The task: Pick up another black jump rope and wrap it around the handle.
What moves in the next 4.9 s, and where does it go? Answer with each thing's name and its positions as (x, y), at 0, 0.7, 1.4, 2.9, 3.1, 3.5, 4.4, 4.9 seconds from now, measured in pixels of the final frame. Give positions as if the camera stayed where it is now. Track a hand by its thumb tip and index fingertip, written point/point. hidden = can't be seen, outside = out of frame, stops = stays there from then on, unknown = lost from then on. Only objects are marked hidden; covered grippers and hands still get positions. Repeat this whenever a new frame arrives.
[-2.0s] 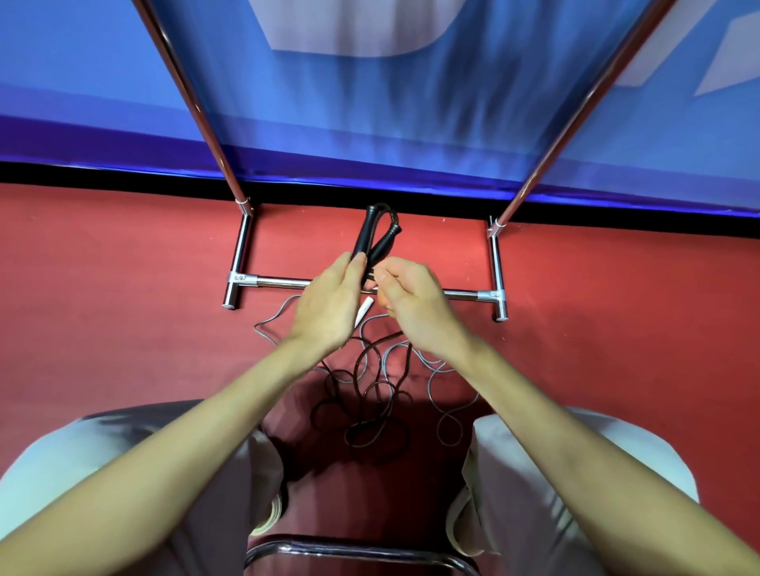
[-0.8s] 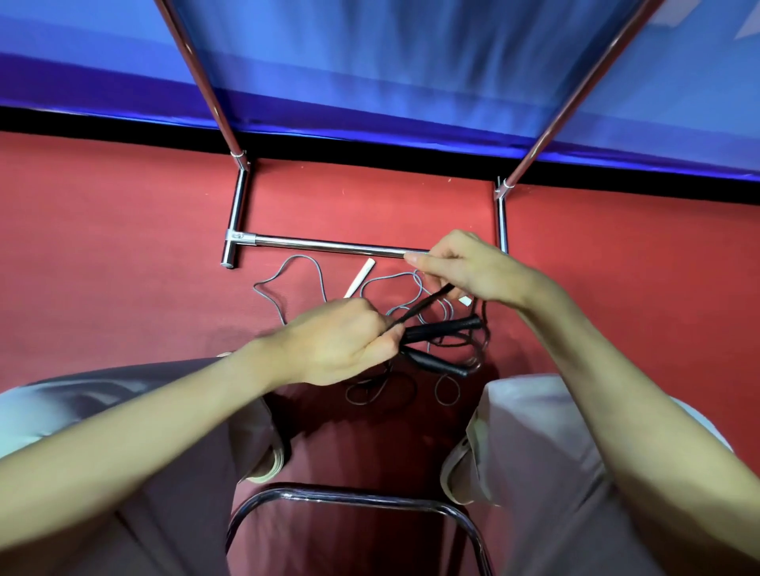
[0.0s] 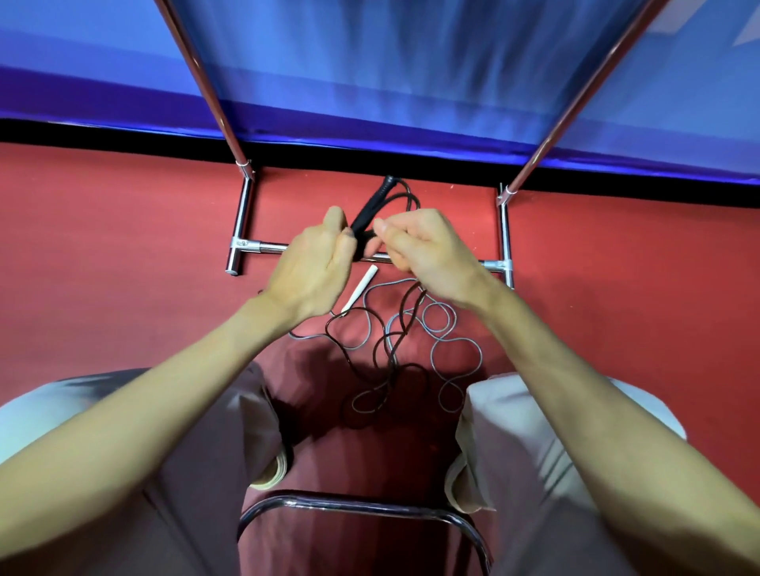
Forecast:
black jump rope: (361, 235) (413, 339) (368, 222) (408, 201) (386, 204) (388, 209) (383, 184) (379, 225)
left hand: (347, 227)/(336, 241) (413, 324)/(391, 326) (359, 214)/(350, 222) (393, 191)/(376, 211) (356, 163)/(356, 206) (361, 187)/(359, 198) (369, 160)/(376, 181) (374, 226)/(355, 214)
right hand: (372, 219)/(363, 259) (412, 231)/(457, 273) (405, 170)/(386, 195) (424, 171)/(428, 205) (400, 183)/(398, 211) (385, 188)/(378, 229) (399, 158)/(350, 220) (384, 213)/(378, 243)

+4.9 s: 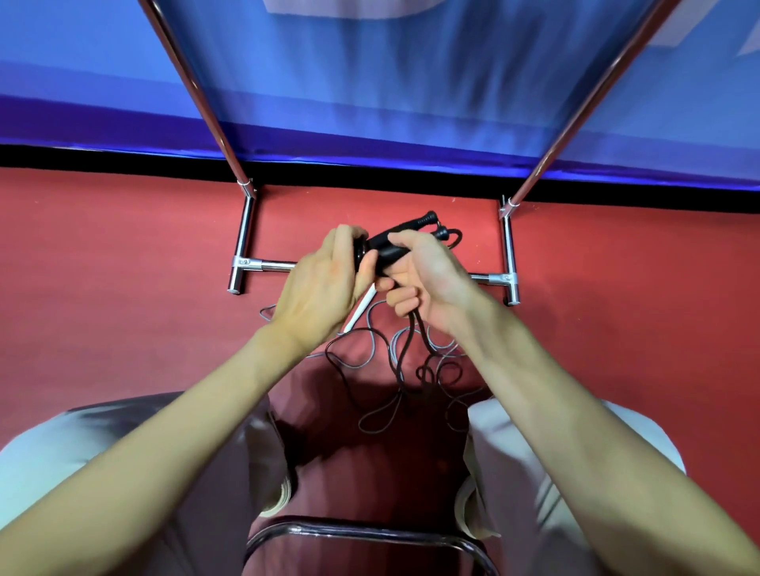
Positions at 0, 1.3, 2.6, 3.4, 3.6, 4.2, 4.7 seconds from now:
black jump rope: (380, 249) (352, 240) (361, 239) (299, 226) (299, 235) (358, 259) (352, 253)
left hand: (375, 252)/(355, 238) (291, 206)/(305, 245) (323, 211)/(345, 263) (274, 210)/(288, 240) (272, 213)/(278, 254) (350, 267)/(345, 264) (359, 269)/(338, 245)
right hand: (385, 237)/(379, 269) (357, 217)/(351, 282) (372, 208)/(380, 252) (326, 260)/(339, 278) (330, 263)/(322, 285) (372, 228)/(389, 279) (358, 234)/(359, 273)

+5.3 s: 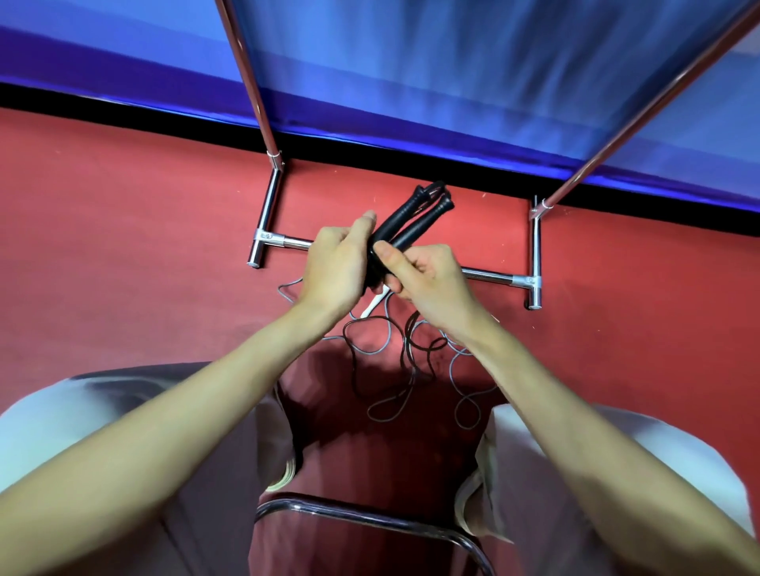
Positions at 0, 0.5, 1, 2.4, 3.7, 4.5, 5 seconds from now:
black jump rope: (376, 248) (344, 225) (376, 255) (396, 270) (406, 253) (389, 249) (363, 230)
left hand: (370, 210)/(379, 266) (314, 186)/(329, 238) (353, 216)/(353, 247) (396, 241)/(416, 299) (388, 227)/(373, 260) (377, 207)/(372, 266) (331, 193)/(339, 248)
right hand: (382, 246)/(398, 289) (380, 249)/(385, 285) (397, 249)/(397, 279) (402, 232)/(413, 277) (405, 224)/(422, 258) (389, 225)/(406, 269) (398, 230)/(378, 288)

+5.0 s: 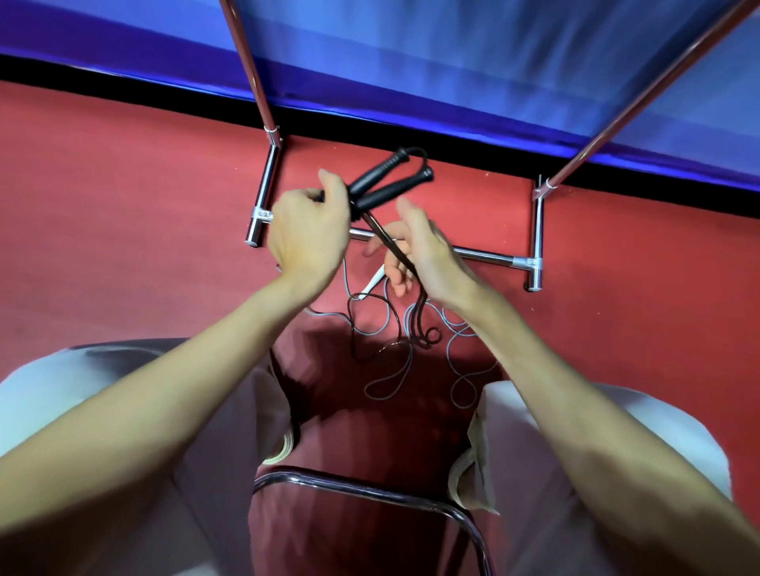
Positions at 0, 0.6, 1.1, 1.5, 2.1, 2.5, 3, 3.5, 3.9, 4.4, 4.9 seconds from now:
black jump rope: (355, 203) (394, 249) (382, 240) (369, 237) (340, 222) (368, 228) (402, 226) (385, 225) (385, 231) (360, 220) (384, 239)
left hand: (322, 165)/(330, 221) (380, 226)/(360, 247) (353, 172)/(375, 248) (352, 193)/(371, 250) (317, 211)/(337, 226) (344, 197)/(340, 224) (414, 231)/(378, 224) (384, 175)/(379, 239) (348, 193)/(355, 246) (313, 189)/(329, 234) (351, 203)/(345, 239)
right hand: (390, 203)/(371, 263) (407, 201)/(392, 271) (390, 210)/(423, 245) (371, 214)/(397, 262) (373, 238)/(367, 261) (387, 217)/(374, 252) (419, 198)/(421, 229) (395, 201)/(394, 229) (385, 206)/(382, 246) (399, 188)/(395, 260) (407, 191)/(396, 256)

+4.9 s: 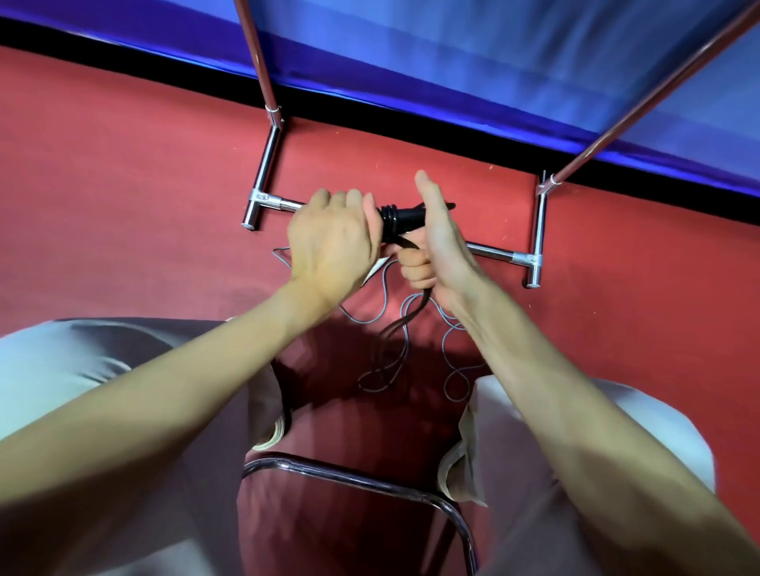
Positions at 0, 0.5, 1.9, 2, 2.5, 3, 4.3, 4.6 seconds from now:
black jump rope: (387, 224) (382, 222) (385, 224) (397, 226) (417, 228) (412, 228) (342, 219) (390, 268)
left hand: (355, 185)/(347, 223) (363, 161)/(367, 227) (358, 206)/(346, 229) (396, 223)/(373, 235) (443, 206)/(405, 227) (425, 196)/(420, 240) (370, 203)/(345, 226) (396, 244)/(397, 242)
right hand: (413, 176)/(399, 243) (395, 186)/(424, 232) (392, 202)/(400, 258) (415, 179)/(411, 254) (426, 184)/(444, 216) (441, 180)/(443, 219) (395, 234)/(412, 245) (404, 233)/(409, 240)

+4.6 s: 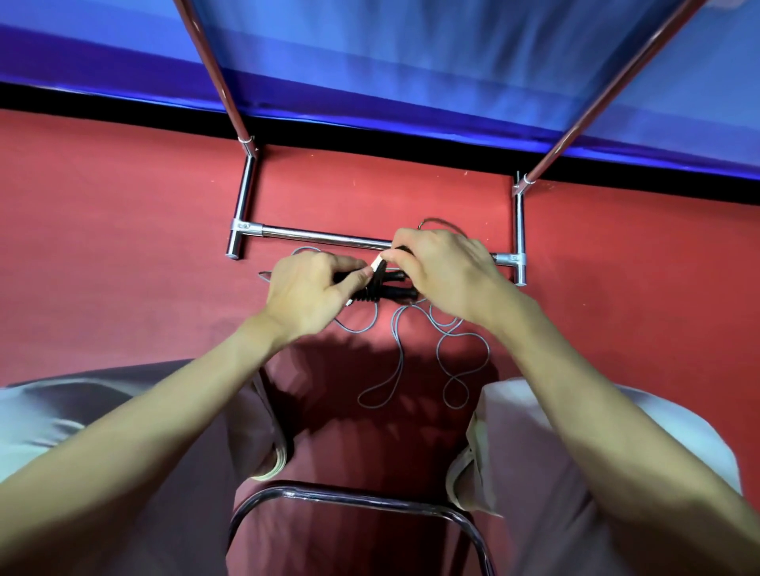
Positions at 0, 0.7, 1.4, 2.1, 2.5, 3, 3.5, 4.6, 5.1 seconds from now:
black jump rope: (368, 287) (379, 314) (329, 236) (384, 225) (406, 239) (391, 247) (387, 213) (400, 302) (391, 360)
left hand: (370, 264)/(373, 261) (397, 306)/(385, 322) (328, 209)/(351, 242) (387, 242)/(371, 207) (383, 265)/(382, 235) (412, 195)/(409, 260) (376, 176)/(381, 209) (431, 316)/(390, 285) (418, 366)/(388, 348)
right hand: (377, 252)/(384, 258) (409, 262)/(443, 293) (418, 227)/(422, 239) (423, 221)/(418, 249) (422, 204)/(443, 249) (408, 189)/(433, 233) (411, 165)/(420, 226) (417, 264)/(430, 299) (414, 326)/(446, 330)

